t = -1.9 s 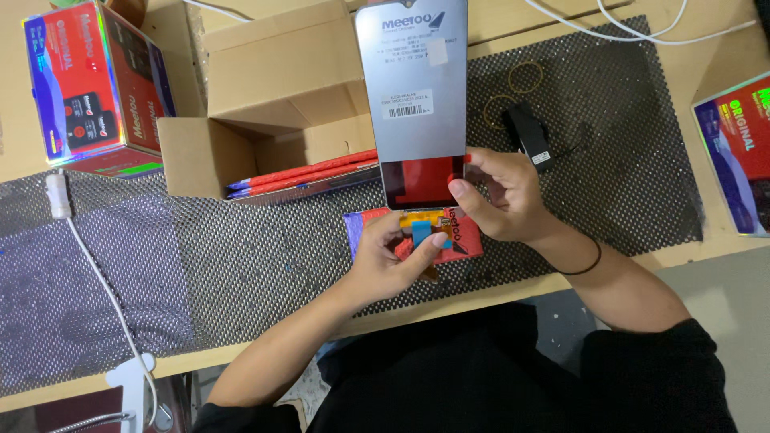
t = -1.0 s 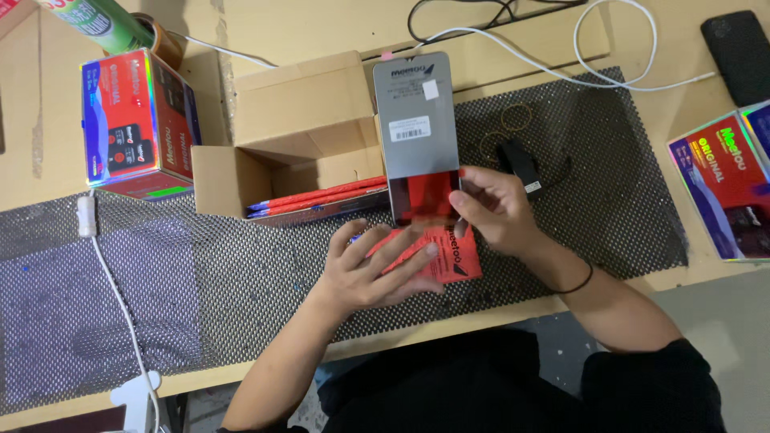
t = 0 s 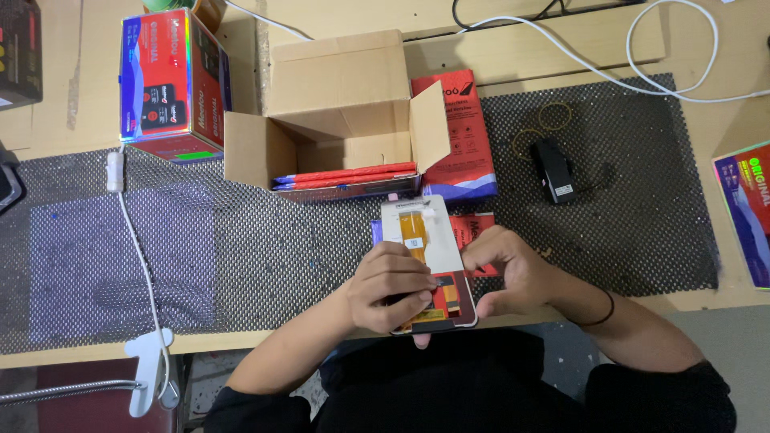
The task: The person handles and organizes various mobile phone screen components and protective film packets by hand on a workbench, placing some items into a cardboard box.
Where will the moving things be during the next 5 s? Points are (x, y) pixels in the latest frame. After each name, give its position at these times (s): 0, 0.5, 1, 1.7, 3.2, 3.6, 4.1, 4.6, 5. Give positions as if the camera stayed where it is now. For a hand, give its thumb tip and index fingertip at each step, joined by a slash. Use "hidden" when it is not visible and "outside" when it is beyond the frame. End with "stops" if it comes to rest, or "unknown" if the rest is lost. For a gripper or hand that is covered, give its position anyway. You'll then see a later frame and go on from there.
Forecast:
phone screen with silver back and flex cable: (427, 265) (427, 255) (412, 198) (488, 177) (359, 107) (355, 108) (366, 123) (382, 136) (387, 131)
left hand: (436, 302)/(434, 308) (419, 283)/(426, 251) (320, 198)/(352, 192) (467, 236)/(460, 212) (389, 183)/(358, 156) (387, 195)/(357, 162) (400, 210)/(366, 192) (406, 220)/(373, 205) (408, 221)/(372, 192)
right hand: (467, 325)/(480, 294) (443, 274)/(468, 266) (458, 207)/(467, 191) (568, 129)/(563, 124) (483, 278)/(492, 265) (567, 218)/(558, 207) (575, 187)/(571, 186) stops

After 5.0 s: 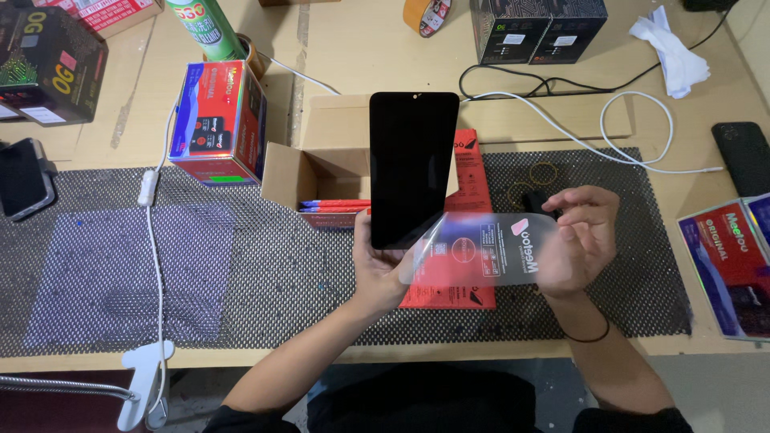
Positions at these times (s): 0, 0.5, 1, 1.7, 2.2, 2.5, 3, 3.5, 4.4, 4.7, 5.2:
phone screen with silver back and flex cable: (410, 170) (409, 163) (401, 148) (417, 152) (457, 186) (448, 182) (446, 173) (409, 153) (448, 170) (456, 176) (475, 232)
left hand: (422, 246)/(392, 219) (425, 243)/(393, 210) (384, 226)/(373, 190) (401, 221)/(399, 202) (420, 245)/(422, 223) (421, 250)/(415, 229) (413, 241)/(415, 220) (385, 216)/(380, 190) (412, 230)/(416, 198) (411, 229)/(415, 195) (441, 260)/(471, 244)
right hand: (568, 227)/(560, 227) (548, 235)/(548, 232) (380, 382)/(359, 373) (447, 247)/(445, 257) (523, 273)/(526, 282) (517, 284)/(517, 284) (511, 252)/(516, 246) (497, 234)/(486, 187) (521, 145)/(483, 99) (512, 156)/(497, 108) (506, 203)/(510, 181)

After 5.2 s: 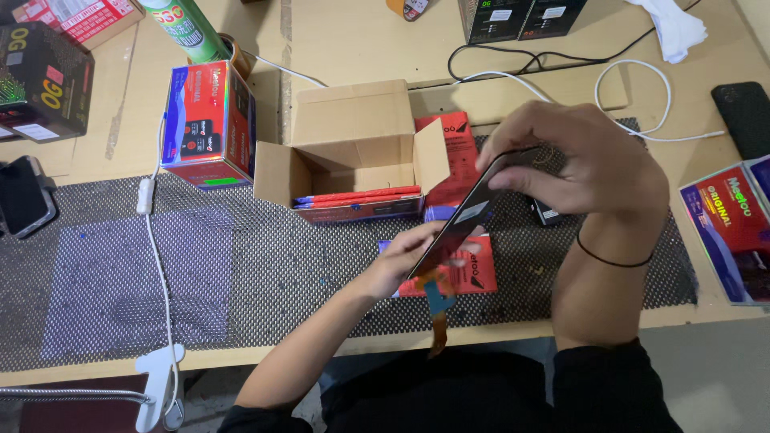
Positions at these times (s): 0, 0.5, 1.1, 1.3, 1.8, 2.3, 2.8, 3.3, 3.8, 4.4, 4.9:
phone screen with silver back and flex cable: (463, 216) (431, 184) (400, 171) (405, 171) (402, 173) (388, 168) (390, 167) stops
black handheld barcode scanner: (545, 210) (545, 210) (544, 192) (556, 182) (563, 144) (507, 162) (497, 185) (559, 171) (508, 248) (499, 254) (502, 250)
left hand: (432, 246)/(463, 228) (415, 221)/(422, 203) (388, 205)/(393, 188) (392, 202)/(399, 185) (387, 204)/(396, 187) (376, 201)/(383, 180) stops
right hand: (490, 185)/(492, 162) (458, 149)/(458, 100) (530, 218)/(546, 184) (546, 204)/(552, 172) (591, 128)/(574, 123) (501, 187)/(546, 131) (484, 208)/(494, 159) (530, 176)/(577, 140) (495, 268)/(502, 223) (487, 279)/(495, 269) (492, 273)/(495, 261)

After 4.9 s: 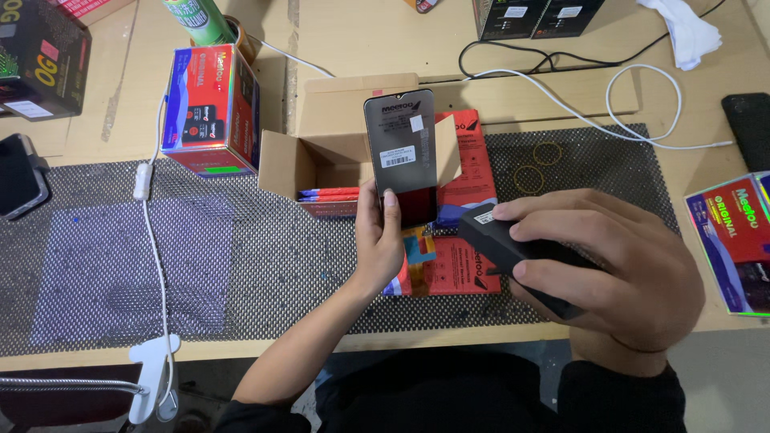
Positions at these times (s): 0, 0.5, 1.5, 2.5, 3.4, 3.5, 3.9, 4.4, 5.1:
phone screen with silver back and flex cable: (402, 158) (413, 163) (495, 219) (553, 153) (527, 160) (507, 170) hidden hidden hidden
red and blue screen sleeve: (443, 266) (443, 266) (443, 266) (441, 240) (425, 224) (424, 223) (416, 215) (432, 204) (374, 180)
black handheld barcode scanner: (529, 259) (569, 124) hidden hidden hidden hidden (547, 172) stops
left hand: (389, 193)/(395, 174) (395, 197)/(403, 179) (468, 241)/(484, 228) (479, 269)/(458, 211) (470, 246)/(438, 187) (468, 245)/(438, 186) (456, 233)/(429, 180) (403, 214)/(411, 192) (359, 189)/(367, 176)
right hand: (512, 280)/(519, 268) (555, 130)/(592, 119) (519, 195)/(511, 159) (604, 124)/(620, 102) (558, 150)/(585, 125) (533, 165)/(554, 141) (457, 227)/(457, 186) (508, 210)/(521, 180) (506, 167)/(505, 153)

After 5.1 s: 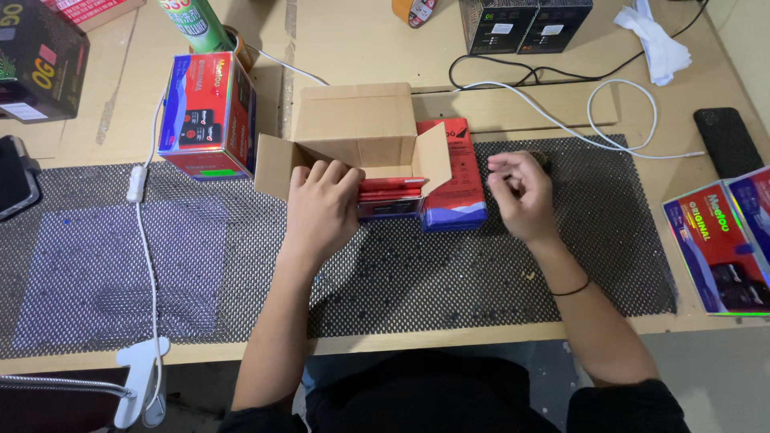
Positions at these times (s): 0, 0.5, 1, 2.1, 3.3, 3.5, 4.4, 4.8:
red and blue screen sleeve: (455, 172) (455, 173) (520, 160) (426, 227) (447, 260) stops
phone screen with silver back and flex cable: hidden hidden hidden hidden (470, 232) (458, 221) (453, 170) (460, 167)
left hand: (352, 192)/(360, 180) (386, 194)/(373, 178) (444, 281)/(417, 193) (432, 237)/(446, 205) (446, 255)/(450, 217) (434, 241)/(439, 213) (464, 245)/(461, 249) (446, 245)/(440, 272)
right hand: (493, 174)/(493, 160) (469, 184)/(482, 167) (501, 199)/(518, 158) (469, 246)/(461, 226) (499, 206)/(491, 220) (488, 209)/(480, 214) (459, 233)/(453, 192) (461, 228)/(457, 188)

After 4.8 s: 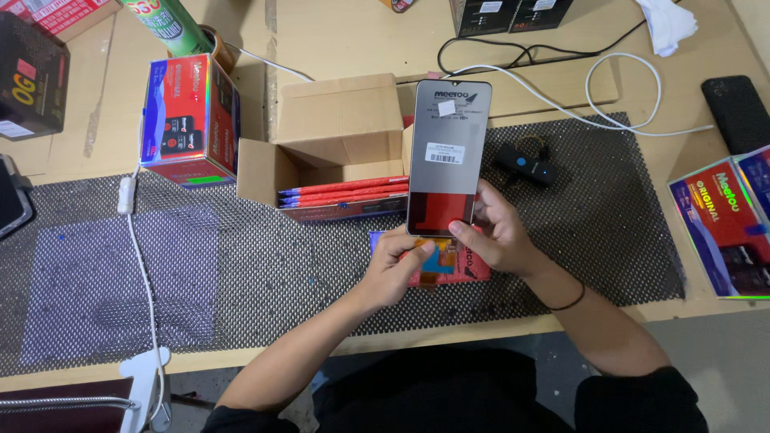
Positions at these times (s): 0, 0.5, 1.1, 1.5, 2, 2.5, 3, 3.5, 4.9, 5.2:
phone screen with silver back and flex cable: (446, 159) (446, 159) (449, 160) (459, 163) (538, 103) (520, 103) (513, 111) (513, 112) (471, 137) (444, 155)
left hand: (436, 242)/(432, 270) (417, 242)/(410, 271) (441, 241)/(442, 247) (440, 245)/(447, 240) (460, 266)/(463, 227) (470, 285)/(475, 277) (466, 291)/(467, 286) (467, 291)/(470, 287) (464, 255)/(460, 243) (461, 259)/(456, 258)
right hand: (451, 224)/(445, 181) (450, 225)/(444, 182) (446, 226)/(444, 192) (454, 229)/(457, 193) (514, 180)/(522, 146) (515, 163)/(519, 128) (511, 166)/(510, 138) (511, 166)/(510, 138) (472, 206)/(470, 164) (451, 216)/(449, 177)

